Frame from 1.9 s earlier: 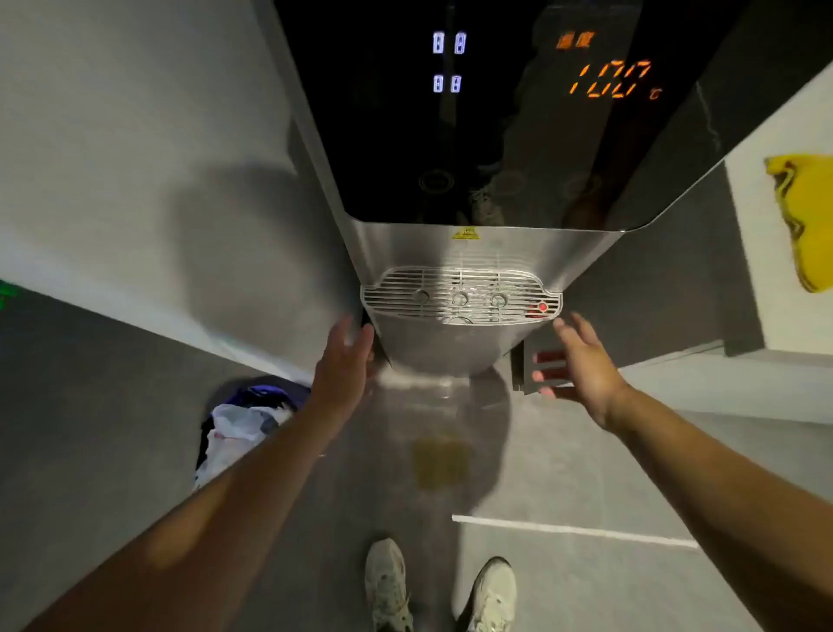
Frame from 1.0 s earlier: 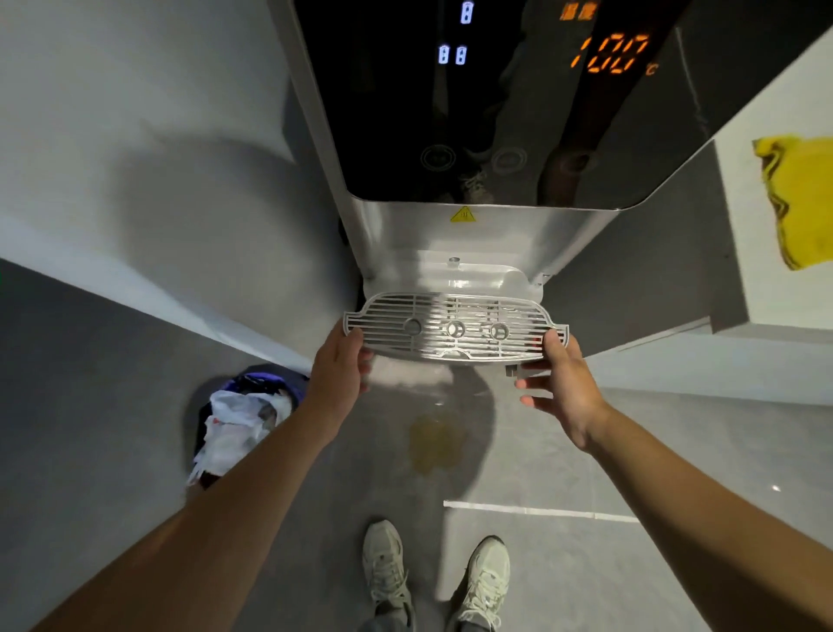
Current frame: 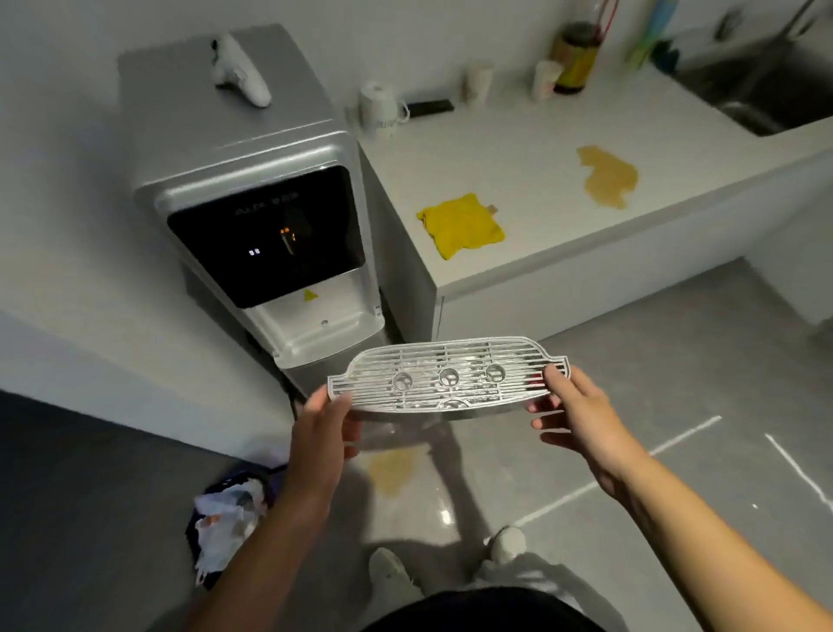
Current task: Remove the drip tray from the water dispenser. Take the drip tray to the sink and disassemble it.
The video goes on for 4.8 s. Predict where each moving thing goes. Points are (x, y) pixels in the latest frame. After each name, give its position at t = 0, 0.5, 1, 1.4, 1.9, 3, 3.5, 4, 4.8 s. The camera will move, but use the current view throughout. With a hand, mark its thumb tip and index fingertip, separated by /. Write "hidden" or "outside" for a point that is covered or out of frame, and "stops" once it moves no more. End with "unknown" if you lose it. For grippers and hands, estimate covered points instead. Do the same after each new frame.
grey drip tray base: (449, 391) (605, 350) (709, 266) (778, 204) (831, 144) (828, 59) outside (812, 50) (798, 59)
slotted drip tray grid: (449, 374) (605, 334) (711, 255) (782, 195) (832, 137) (826, 55) (830, 38) (821, 37) outside
left hand: (346, 399)/(362, 391) (506, 343)/(519, 344) (618, 249)/(626, 251) (687, 185)/(691, 186) (747, 139)/(750, 137) (773, 55)/(773, 66) (783, 48)/(778, 59) (776, 45)/(779, 50) (767, 50)/(760, 60)
right hand: (546, 365)/(533, 379) (699, 341)/(679, 355) (801, 271)/(775, 286) outside outside outside outside (832, 36)/(825, 45) outside

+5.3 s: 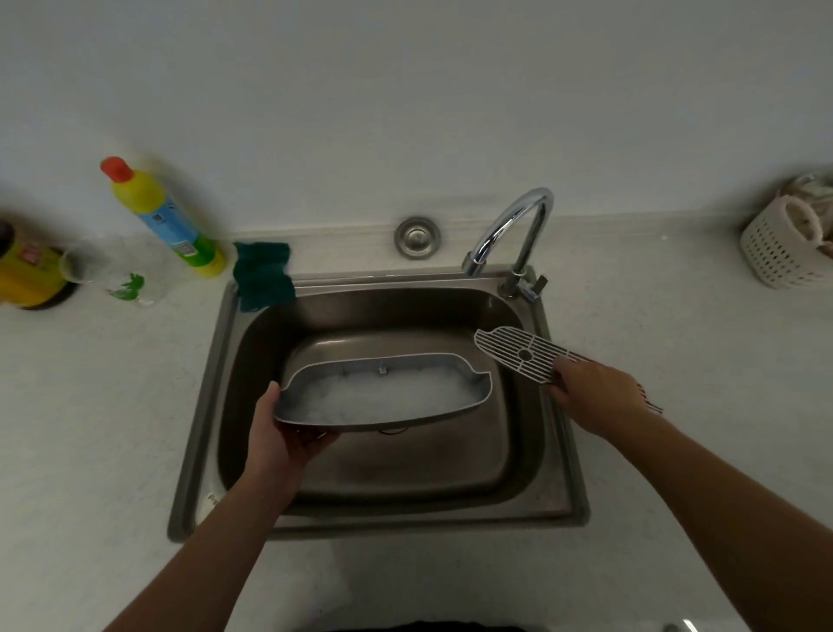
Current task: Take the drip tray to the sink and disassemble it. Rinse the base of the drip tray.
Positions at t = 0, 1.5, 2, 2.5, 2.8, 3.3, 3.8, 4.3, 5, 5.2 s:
grey drip tray base: (384, 394) (353, 372) (373, 350) (419, 324) (428, 323) (462, 315) (445, 330) (408, 326) (446, 319) (425, 319)
slotted drip tray grid: (557, 365) (585, 364) stops
left hand: (282, 384)/(308, 386) (358, 375)/(336, 340) (268, 341)/(280, 347) (311, 312)/(332, 320) (319, 309)/(340, 317) (369, 312)/(393, 322) (350, 301)/(359, 312) (314, 335)/(330, 328) (361, 342)/(374, 336) (336, 332)/(340, 316)
right hand: (546, 384)/(557, 380) (492, 410)/(498, 413) (529, 293)/(541, 279) (527, 284)/(533, 281) (514, 298)/(526, 293) (570, 288)/(556, 322) (558, 330)/(536, 360) (498, 286)/(490, 310) (517, 305)/(525, 286) (513, 307)/(508, 296)

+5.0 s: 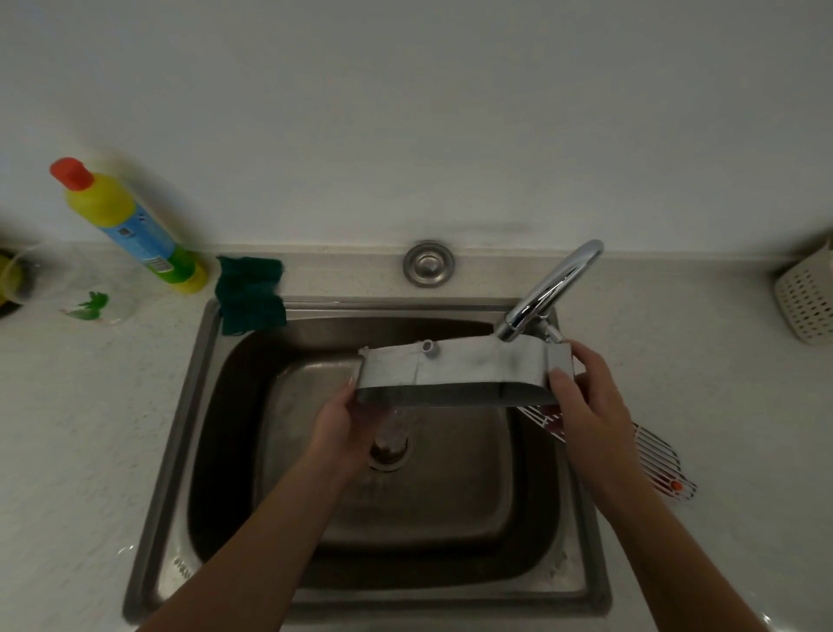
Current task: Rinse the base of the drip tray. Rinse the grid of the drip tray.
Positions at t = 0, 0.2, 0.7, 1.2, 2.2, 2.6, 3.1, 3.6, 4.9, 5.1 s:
grey drip tray base: (462, 371) (438, 370) (381, 373) (420, 382) (346, 340) (387, 340) (364, 349) (279, 401) (86, 433) (86, 433)
slotted drip tray grid: (638, 450) (638, 450) (638, 450) (638, 450) (638, 450) (638, 450) (556, 420) (480, 469) (280, 445) (308, 444)
left hand: (360, 385)/(375, 376) (333, 376)/(339, 357) (253, 401)/(257, 363) (333, 367)/(318, 360) (363, 377)/(329, 335) (369, 400)/(352, 344) (364, 422)/(334, 358) (251, 414)/(232, 389) (154, 428)/(142, 404) (262, 422)/(281, 407)
right hand: (552, 371)/(559, 345) (544, 369)/(537, 353) (487, 350)/(476, 347) (490, 426)/(510, 361) (525, 370)/(512, 339) (537, 340)/(528, 333) (522, 403)/(527, 363) (435, 395)/(438, 390) (396, 456)/(389, 441) (436, 452)/(433, 431)

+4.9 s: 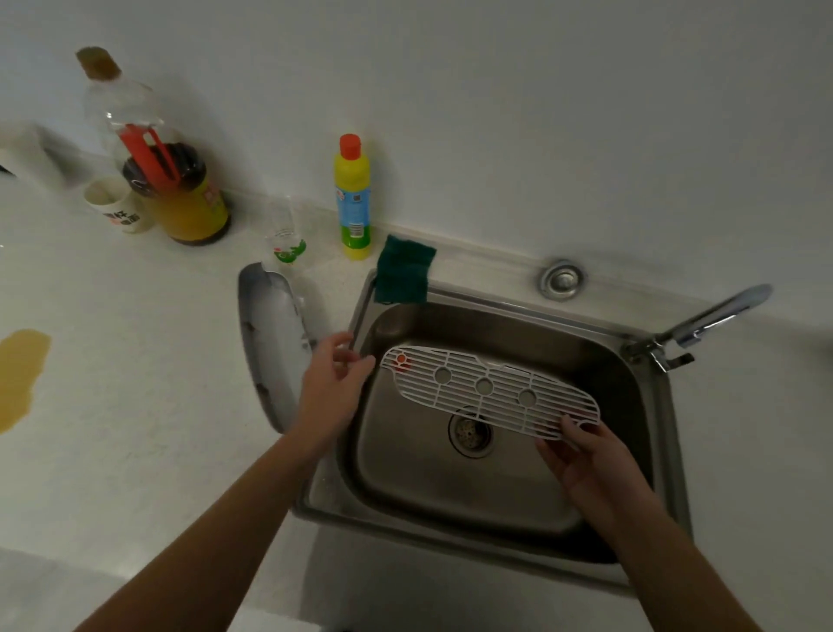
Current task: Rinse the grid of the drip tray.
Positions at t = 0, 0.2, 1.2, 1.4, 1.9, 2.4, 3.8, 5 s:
slotted drip tray grid: (485, 388) (598, 377) (683, 338) (683, 343) (807, 358) (829, 355) (717, 351) (615, 329)
chrome faucet handle: (677, 361) (677, 361) (659, 359) (669, 364) stops
left hand: (369, 354)/(355, 335) (448, 371)/(455, 365) (518, 355)/(531, 347) (516, 358)/(524, 349) (519, 364)/(527, 358) (528, 360)/(534, 361) (473, 350)/(484, 383) (471, 317)/(477, 306)
right hand: (559, 424)/(557, 410) (598, 427)/(591, 411) (669, 371)/(659, 359) (686, 372)/(671, 371) (704, 405)/(666, 416) (688, 418)/(693, 396) (649, 386)/(644, 378) (630, 379)/(619, 365)

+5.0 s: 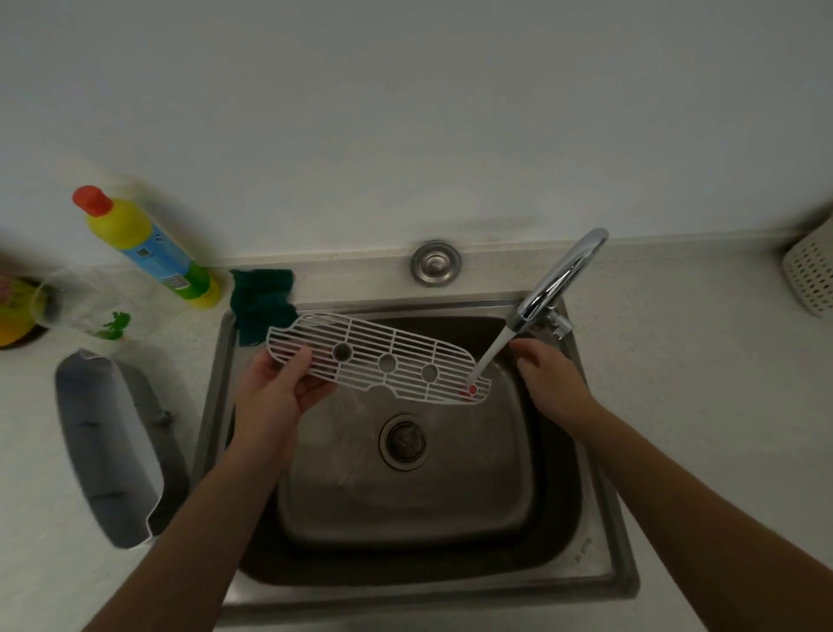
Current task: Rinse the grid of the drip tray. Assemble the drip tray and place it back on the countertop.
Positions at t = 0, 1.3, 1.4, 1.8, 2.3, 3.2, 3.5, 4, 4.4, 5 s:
grey drip tray base: (118, 448) (118, 448) (118, 448) (118, 448) (118, 448) (135, 445) (85, 469) (108, 466) (106, 466) (144, 460)
slotted drip tray grid: (384, 361) (350, 475) (360, 495) (376, 513) (222, 489) (105, 466) (83, 461) (104, 454) (101, 455) (129, 449)
left hand: (304, 353)/(310, 337) (298, 476)/(301, 473) (309, 487)/(315, 487) (285, 536)/(288, 511) (114, 487)/(141, 467) (70, 491)/(56, 421) (27, 504)/(4, 442) (32, 496)/(27, 436) (5, 469)/(15, 433) (19, 458)/(29, 476)
right hand: (518, 359)/(510, 343) (503, 501)/(493, 489) (505, 505)/(495, 493) (430, 574)/(438, 455) (264, 548)/(298, 449) (120, 518)/(169, 428) (107, 501)/(133, 417) (133, 491)/(145, 410) (127, 489)/(155, 400) (193, 440)/(238, 427)

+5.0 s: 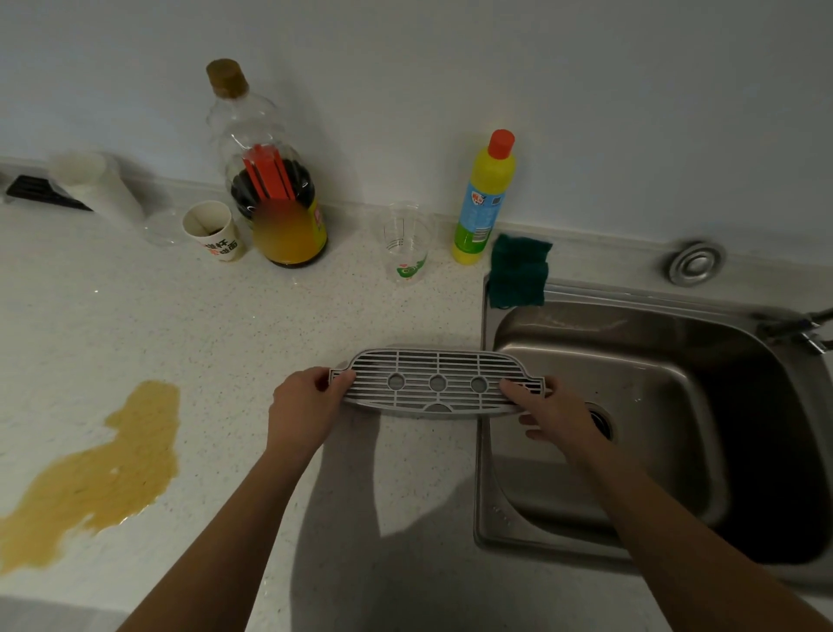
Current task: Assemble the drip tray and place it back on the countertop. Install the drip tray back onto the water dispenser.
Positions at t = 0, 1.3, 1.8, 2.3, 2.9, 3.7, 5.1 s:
grey drip tray base: (436, 394) outside outside outside outside outside outside
slotted drip tray grid: (436, 381) outside outside outside outside outside outside
left hand: (346, 368)/(343, 387) outside outside outside outside outside outside
right hand: (504, 383)/(520, 381) outside outside outside outside outside outside

